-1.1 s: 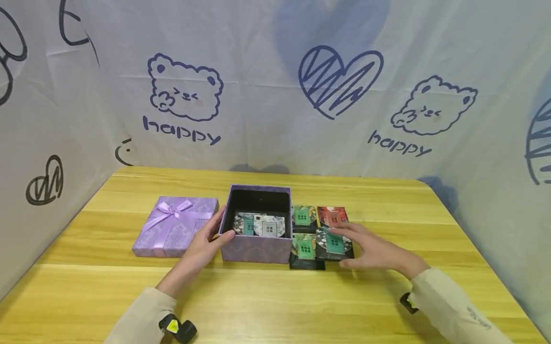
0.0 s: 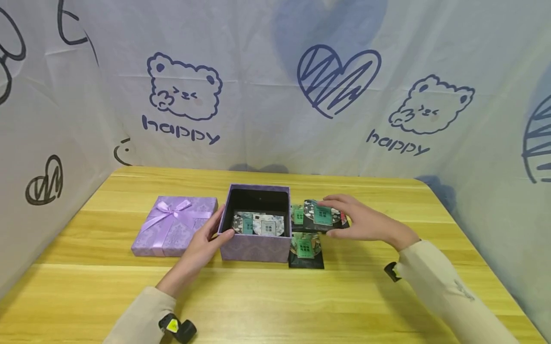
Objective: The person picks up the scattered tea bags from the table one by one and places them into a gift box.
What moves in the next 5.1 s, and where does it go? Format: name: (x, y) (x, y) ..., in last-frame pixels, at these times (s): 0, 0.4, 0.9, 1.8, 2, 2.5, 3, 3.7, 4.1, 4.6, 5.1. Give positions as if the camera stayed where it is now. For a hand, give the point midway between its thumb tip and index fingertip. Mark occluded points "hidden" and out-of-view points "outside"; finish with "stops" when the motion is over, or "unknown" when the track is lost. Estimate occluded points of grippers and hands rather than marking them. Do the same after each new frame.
teal-label tea bag: (322, 215) (306, 207) (286, 200) (263, 207) (261, 207) (256, 210) (257, 216) (259, 227) stops
right hand: (318, 215) (302, 207) (283, 202) (260, 207) (258, 207) (253, 209) (254, 212) (256, 209) (264, 202) (285, 198) (311, 205)

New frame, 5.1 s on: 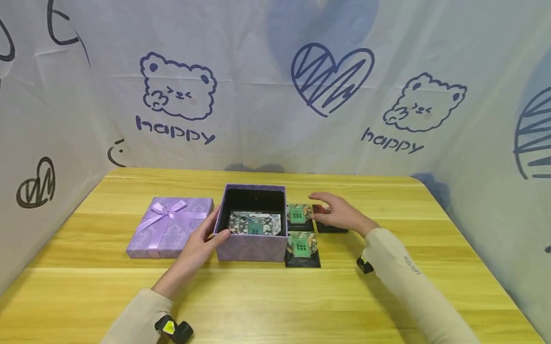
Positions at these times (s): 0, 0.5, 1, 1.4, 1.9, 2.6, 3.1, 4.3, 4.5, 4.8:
red tea bag: (326, 216) (326, 216) (329, 218) (328, 219) (332, 218) (329, 213) (324, 213) (309, 205) (301, 203) (290, 199)
right hand: (307, 204) (321, 214) (324, 216) (325, 218) (327, 216) (326, 212) (321, 212) (308, 205) (300, 203) (289, 200)

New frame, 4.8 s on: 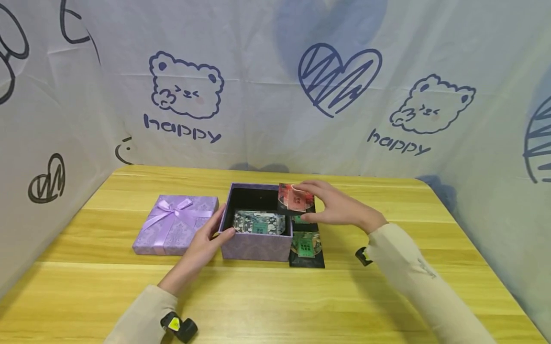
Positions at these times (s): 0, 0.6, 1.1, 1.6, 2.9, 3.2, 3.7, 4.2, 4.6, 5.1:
red tea bag: (296, 199) (276, 199) (262, 202) (255, 208) (253, 225) stops
right hand: (294, 200) (274, 199) (262, 202) (255, 207) (257, 207) (264, 206) (283, 204) (298, 212) (304, 224) (304, 239)

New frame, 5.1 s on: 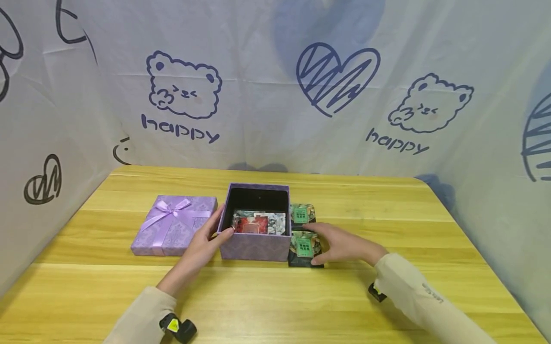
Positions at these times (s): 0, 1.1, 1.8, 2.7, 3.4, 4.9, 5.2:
green-label tea bag: (305, 248) (306, 248) (308, 245) (313, 228) (311, 212) (271, 195) (263, 198)
right hand: (303, 239) (304, 246) (306, 243) (312, 227) (310, 213) (272, 197) (264, 199)

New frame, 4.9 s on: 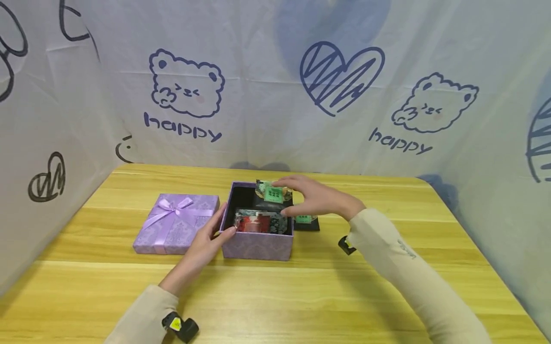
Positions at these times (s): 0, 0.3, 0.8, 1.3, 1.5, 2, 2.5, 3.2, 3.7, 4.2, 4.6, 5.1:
green-label tea bag: (274, 195) (266, 198) (255, 209) (254, 211) (253, 213) (258, 225) stops
right hand: (274, 197) (266, 198) (256, 208) (255, 211) (255, 211) (258, 205) (274, 193) (297, 203) (298, 213) stops

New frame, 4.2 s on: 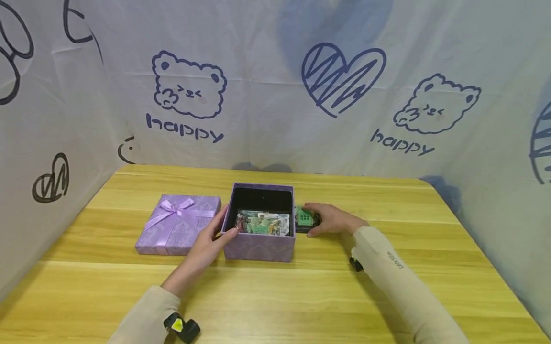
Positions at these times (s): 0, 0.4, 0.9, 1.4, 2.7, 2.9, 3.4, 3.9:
green-label tea bag: (307, 219) (306, 219) (308, 217) (312, 214) (305, 218) (301, 214) (281, 208) (269, 203)
right hand: (301, 218) (302, 218) (303, 216) (307, 214) (308, 218) (303, 214) (284, 210) (270, 206)

